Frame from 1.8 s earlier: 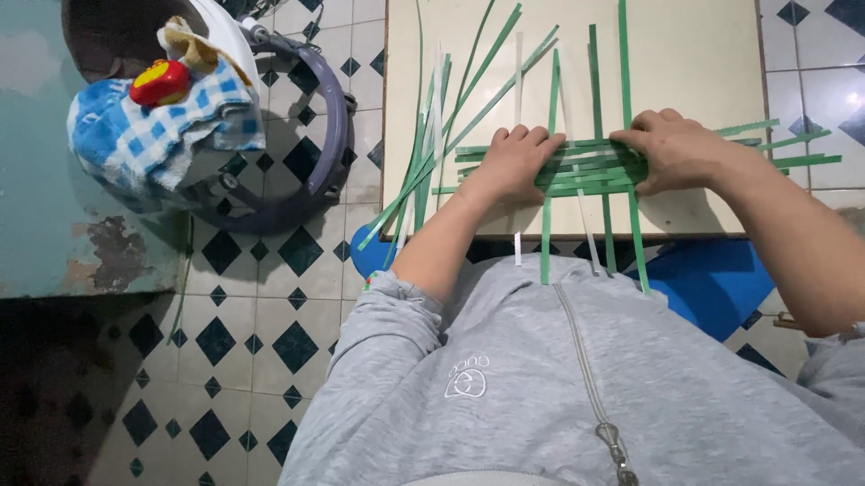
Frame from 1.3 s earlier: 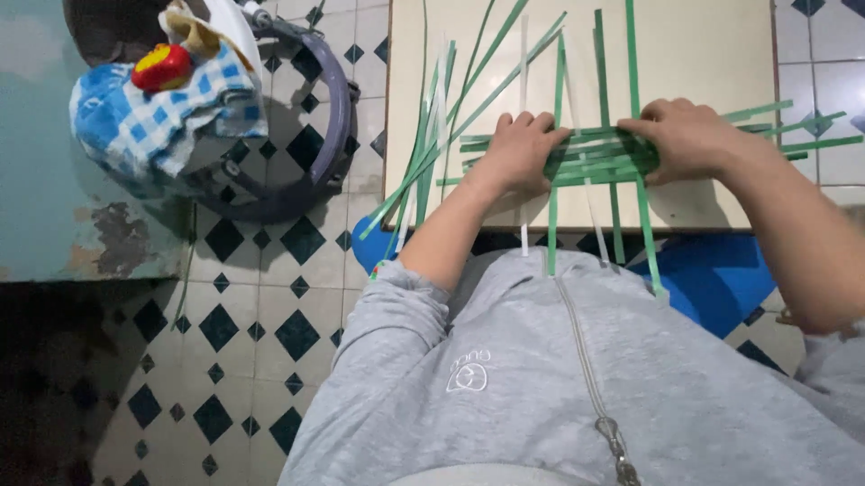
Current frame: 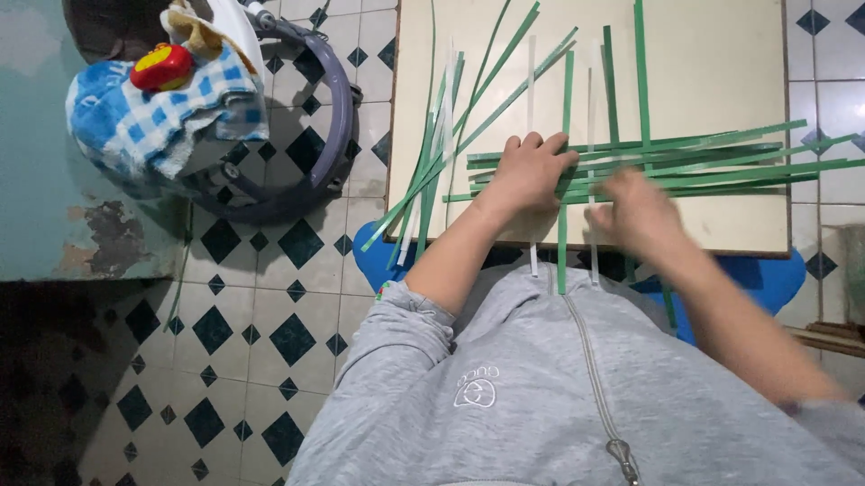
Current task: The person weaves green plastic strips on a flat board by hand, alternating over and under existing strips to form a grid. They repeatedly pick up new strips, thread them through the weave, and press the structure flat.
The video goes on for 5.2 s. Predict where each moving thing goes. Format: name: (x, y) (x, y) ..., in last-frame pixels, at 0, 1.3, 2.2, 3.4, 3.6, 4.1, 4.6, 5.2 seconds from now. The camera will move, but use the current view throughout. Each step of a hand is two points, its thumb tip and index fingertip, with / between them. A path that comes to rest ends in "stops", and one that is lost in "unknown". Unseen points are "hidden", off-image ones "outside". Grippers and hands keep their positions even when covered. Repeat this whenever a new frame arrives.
bright green plastic strip: (647, 155) (647, 155) (647, 155) (663, 152) stops
left hand: (548, 203)/(577, 158) (542, 204)/(571, 160) (565, 202)/(603, 150) (543, 201)/(551, 151) (546, 202)/(550, 155) (547, 199)/(549, 161) (536, 205)/(565, 144) (636, 207)/(640, 153)
right hand: (594, 210)/(598, 193) (573, 160)/(563, 134) (650, 223)/(659, 191) (676, 183)/(666, 144) stops

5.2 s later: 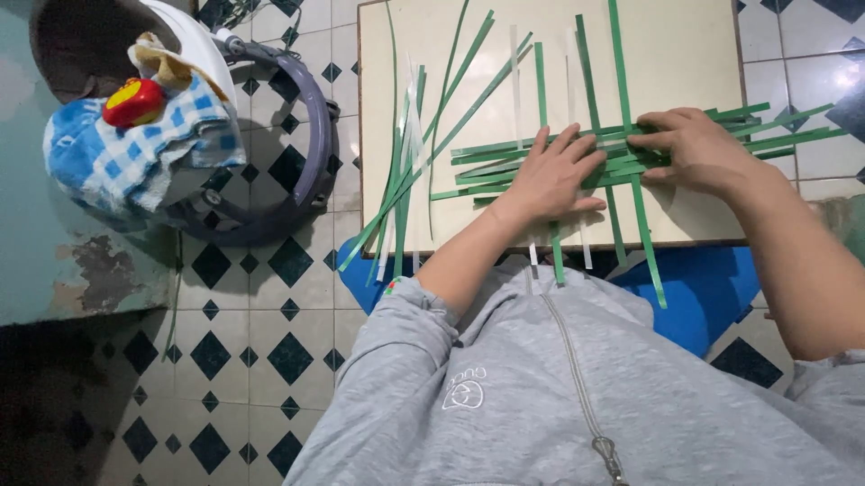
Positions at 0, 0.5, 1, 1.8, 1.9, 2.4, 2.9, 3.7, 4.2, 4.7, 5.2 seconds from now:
left hand: (606, 207)/(605, 153) (590, 208)/(603, 151) (586, 203)/(596, 163) (587, 187)/(592, 164) (586, 187)/(593, 165) (586, 186)/(594, 164) (578, 189)/(582, 172) (579, 205)/(587, 173) (577, 207)/(585, 177) (578, 203)/(588, 176) (573, 202)/(576, 192)
right hand: (644, 179)/(632, 139) (645, 180)/(632, 140) (647, 178)/(634, 137) (604, 221)/(622, 212) (606, 221)/(623, 213) (597, 206)/(620, 195) (625, 178)/(636, 163) (622, 168)/(630, 132) (617, 174)/(619, 143) (626, 172)/(626, 140) (437, 146)/(440, 148)

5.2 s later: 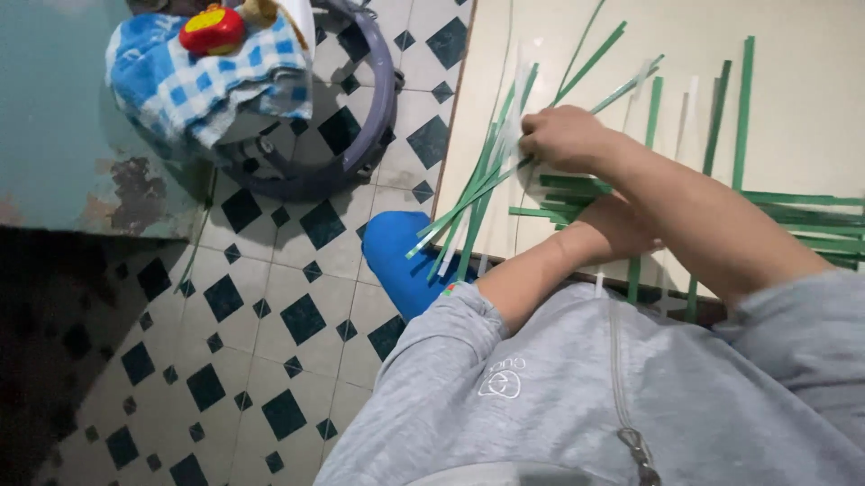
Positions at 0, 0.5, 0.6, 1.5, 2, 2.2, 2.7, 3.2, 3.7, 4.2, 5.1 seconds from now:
long green plastic strip: (547, 115) (653, 138) (675, 143) outside outside (855, 175) (840, 192) (832, 188) (783, 169) (771, 168) (789, 182)
left hand: (660, 240)/(662, 229) (660, 240)/(679, 216) (660, 240)/(678, 216) (666, 250)/(681, 227) (668, 249)/(681, 224) (668, 249)/(681, 225) (665, 249)/(682, 226) (665, 247)/(682, 225) (665, 247)/(678, 223) (665, 248)/(682, 224) (660, 247)/(673, 226)
right hand: (532, 151)/(535, 153) (599, 45)/(603, 46) (661, 59)/(665, 58) outside (862, 168)/outside (824, 173)/(841, 177) (728, 175)/(732, 161) (693, 164)/(688, 155) (672, 113)/(669, 120) (652, 122)/(654, 126) (629, 156)/(628, 145)

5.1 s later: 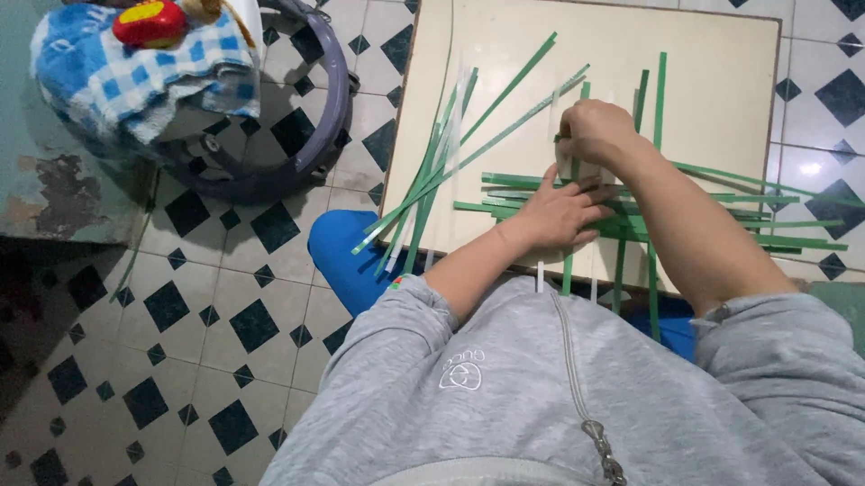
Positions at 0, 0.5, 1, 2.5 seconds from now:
long green plastic strip: (703, 171) (685, 144) (663, 140) (666, 191)
right hand: (568, 149)/(567, 139) (525, 166)/(522, 158) (608, 108)/(602, 101) (650, 191)/(636, 184)

